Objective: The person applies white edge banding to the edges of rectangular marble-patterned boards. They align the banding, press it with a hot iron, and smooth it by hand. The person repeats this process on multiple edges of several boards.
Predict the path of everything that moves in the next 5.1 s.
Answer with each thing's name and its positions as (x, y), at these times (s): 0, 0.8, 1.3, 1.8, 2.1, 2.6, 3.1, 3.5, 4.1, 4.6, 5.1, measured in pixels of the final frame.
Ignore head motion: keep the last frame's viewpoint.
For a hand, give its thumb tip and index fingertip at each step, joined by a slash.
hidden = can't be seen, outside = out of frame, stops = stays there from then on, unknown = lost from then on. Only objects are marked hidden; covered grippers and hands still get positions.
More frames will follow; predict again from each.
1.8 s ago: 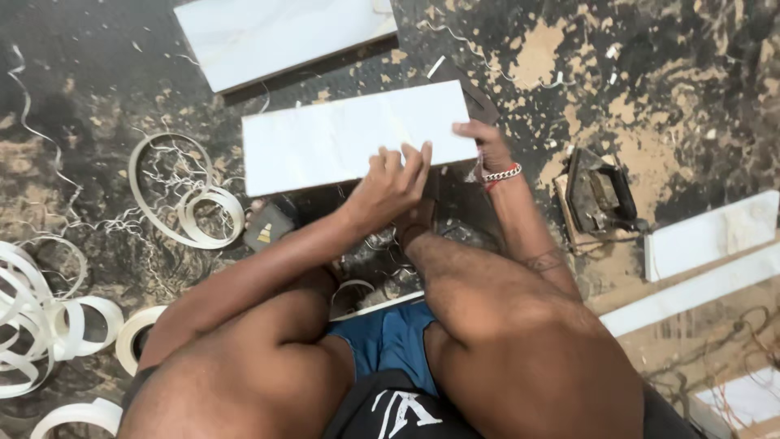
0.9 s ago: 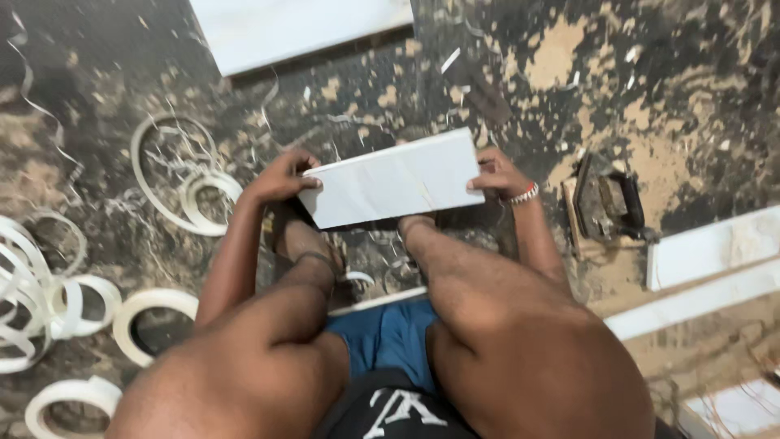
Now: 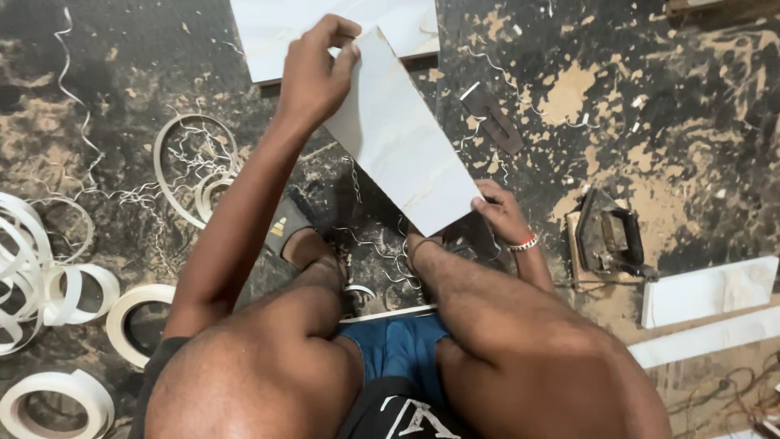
white marble-patterned board: (400, 137) (388, 144) (381, 146) (393, 162) (379, 148) (398, 176) (387, 159) (392, 161) (564, 163) (654, 223) (712, 339)
blue sandpaper piece: hidden hidden hidden hidden hidden hidden (464, 180) (489, 171) stops
left hand: (354, 47)/(353, 33) (363, 51)/(358, 48) (350, 56)/(347, 55) (367, 68)/(355, 71) (336, 61)/(333, 67) (360, 73)/(350, 79) (350, 73)/(338, 57) (376, 83)/(365, 73) (609, 183)/(671, 147) (623, 350)/(655, 347) (522, 210)/(548, 202)
right hand: (472, 201)/(464, 193) (401, 172)/(432, 102) (404, 190)/(432, 118) unknown

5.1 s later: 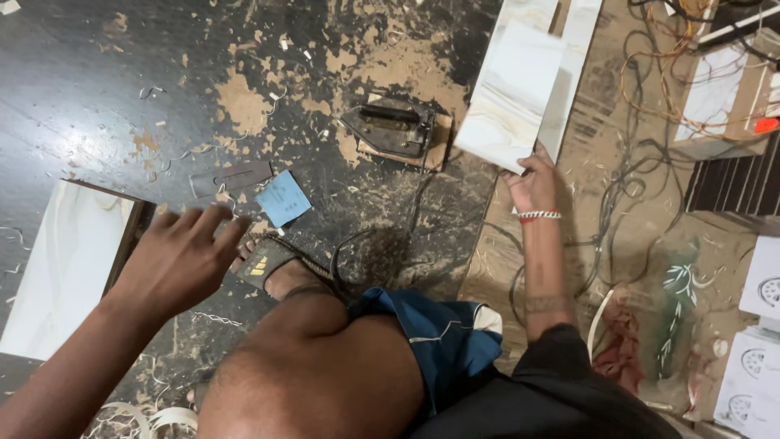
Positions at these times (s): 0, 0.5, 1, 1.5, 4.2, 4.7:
white marble-patterned board: (512, 98) (520, 34) (417, 103) stops
white marble-patterned board: (67, 262) (67, 262) (67, 262) (59, 263) (111, 287) (104, 302)
curled white edge banding strip: (168, 431) (168, 431) (168, 431) (168, 431) outside (105, 420)
left hand: (233, 244)/(247, 213) (169, 301)/(173, 266) (78, 331)/(67, 309) (87, 331)/(6, 290) outside (10, 365)/outside
right hand: (521, 159)/(522, 130) (549, 76)/(545, 69) (473, 1)/outside (43, 245)/(52, 213) (68, 307)/(43, 309) (31, 347)/outside

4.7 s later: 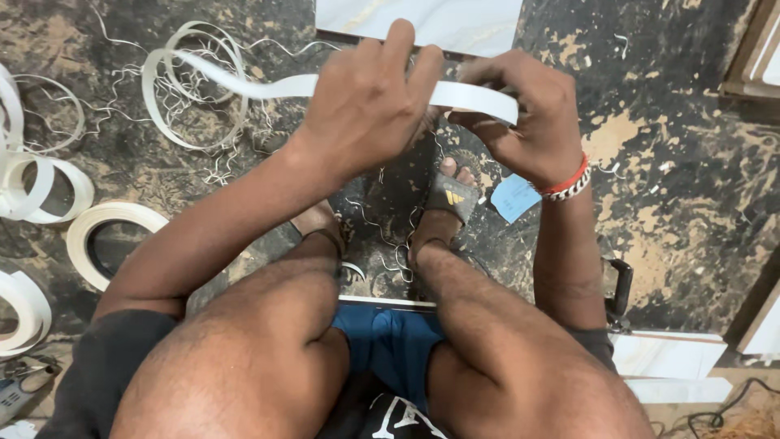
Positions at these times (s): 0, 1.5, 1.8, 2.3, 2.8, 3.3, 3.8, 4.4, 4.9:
white marble-patterned board: (448, 112) (458, 113) (503, 113) (505, 114) (496, 105) (491, 102) (476, 96) (413, 88) (366, 92)
old black-handled clothes iron: (617, 289) (617, 289) (617, 289) (607, 286) (599, 283) (646, 197) (590, 128) (529, 115) (471, 105)
curled white edge banding strip: (262, 89) (264, 83) (289, 80) (279, 85) (266, 77) (292, 76) (289, 73) (267, 73) (260, 70)
left hand: (429, 86)/(411, 64) (400, 99)/(409, 79) (467, 123)/(477, 102) (447, 118)/(450, 115) (438, 108)/(440, 107) (453, 102)/(470, 87) (447, 111)/(469, 84) (384, 93)/(392, 88) (384, 106)/(378, 79)
right hand: (457, 110)/(470, 86) (513, 116)/(525, 86) (516, 112)/(523, 84) (591, 146)/(599, 143) (618, 264)/(616, 281) (736, 219)/(694, 205) (737, 80)/(676, 97) (644, 58)/(600, 75) (585, 30)/(552, 65)

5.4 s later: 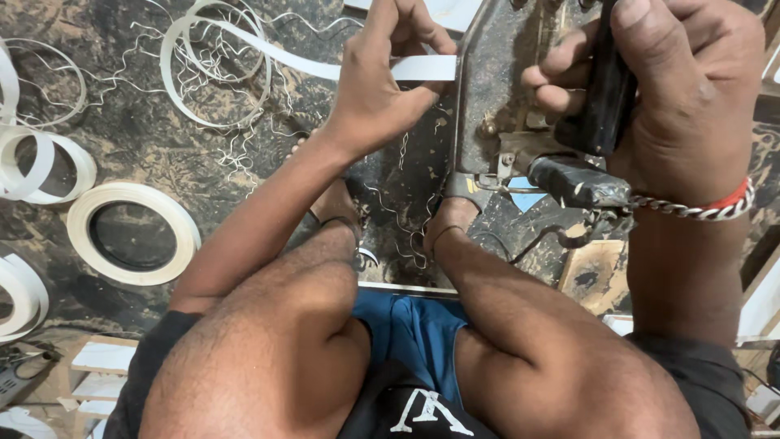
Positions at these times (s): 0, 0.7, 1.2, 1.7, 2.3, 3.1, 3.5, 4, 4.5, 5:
white marble-patterned board: (417, 80) (418, 77) (440, 73) (472, 76) (511, 90) (479, 95) (514, 96) (514, 86) (509, 93) (515, 86)
old black-handled clothes iron: (536, 95) (555, 68) (614, 83) (627, 87) (666, 137) (584, 276) (593, 280) (608, 285) (627, 293) (627, 293)
curled white edge banding strip: (280, 56) (294, 51) (300, 75) (297, 35) (327, 53) (377, 105) (342, 60) (327, 52) (327, 46) (330, 45)
left hand: (447, 71)/(424, 36) (430, 67)/(419, 15) (429, 69)/(430, 22) (458, 76)/(460, 50) (452, 77)/(452, 61) (385, 109)/(396, 87) (441, 96)/(447, 76) (448, 79)/(449, 62) (447, 87)/(448, 60) (455, 76)/(463, 53)
right hand: (644, 16)/(600, 47) outside outside outside/(662, 37) outside/(719, 111) (624, 258)/(621, 277) (593, 133)/(642, 77) (584, 97)/(614, 71) (571, 95)/(599, 73) (572, 89)/(599, 68)

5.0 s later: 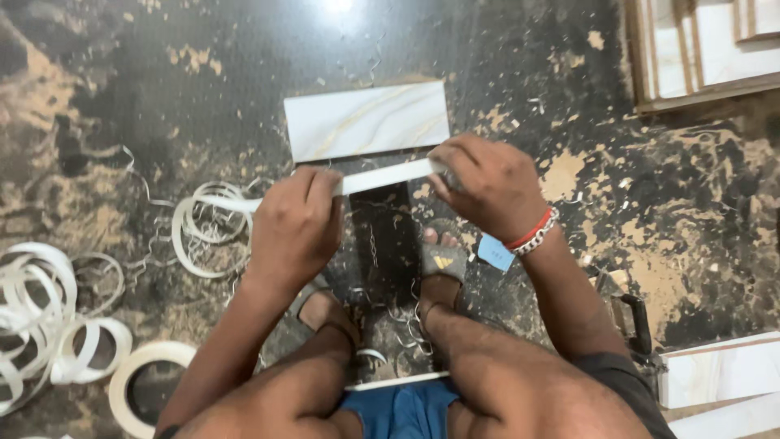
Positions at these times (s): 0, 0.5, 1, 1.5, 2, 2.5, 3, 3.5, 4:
white marble-patterned board: (384, 187) (384, 185) (384, 185) (387, 185) (385, 184) (374, 191) (404, 209) (402, 215) (390, 240)
curled white edge banding strip: (238, 205) (240, 205) (247, 204) (247, 210) (247, 209) (248, 211) (264, 205) (265, 218) (266, 214)
left hand: (338, 194)/(335, 179) (332, 191)/(336, 175) (333, 186)/(335, 179) (342, 190)/(338, 185) (327, 186)/(334, 178) (337, 191)/(334, 188) (402, 180)/(390, 173) (405, 197)/(374, 147) (396, 187)/(381, 156)
right hand: (432, 174)/(438, 157) (432, 174)/(438, 157) (426, 179)/(434, 156) (426, 179)/(435, 159) (423, 174)/(435, 153) (363, 141)/(370, 51) (385, 139)/(369, 60) (336, 179)/(347, 94) (324, 175)/(317, 77)

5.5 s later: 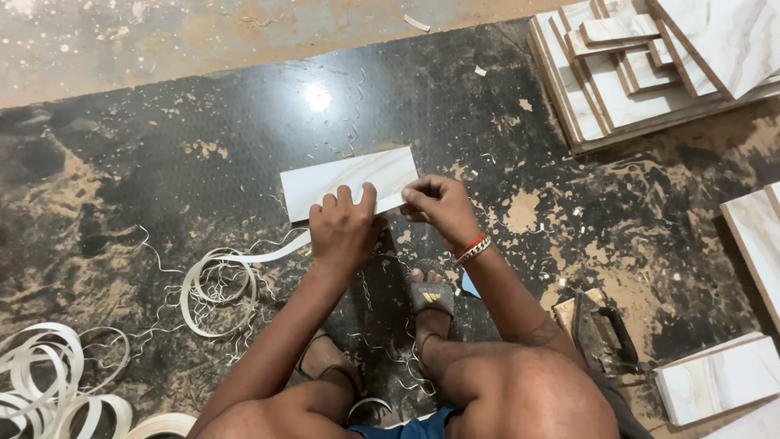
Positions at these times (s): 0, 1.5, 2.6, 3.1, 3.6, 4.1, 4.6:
white marble-patterned board: (380, 215) (383, 233) (374, 261) (368, 220) (363, 239) (368, 246) (379, 248)
curled white edge banding strip: (268, 256) (269, 257) (266, 258) (268, 252) (265, 259) (286, 273) (261, 276)
left hand: (381, 220)/(365, 190) (384, 213)/(363, 196) (359, 213)/(342, 195) (382, 228)/(345, 171) (345, 235)/(341, 233) (369, 244)/(362, 235) (331, 261)/(328, 252)
right hand: (409, 190)/(407, 191) (322, 181)/(342, 152) (317, 240)/(323, 154) (374, 148)/(364, 158) (369, 192)/(355, 171) (424, 225)/(424, 215) (448, 234)/(440, 219)

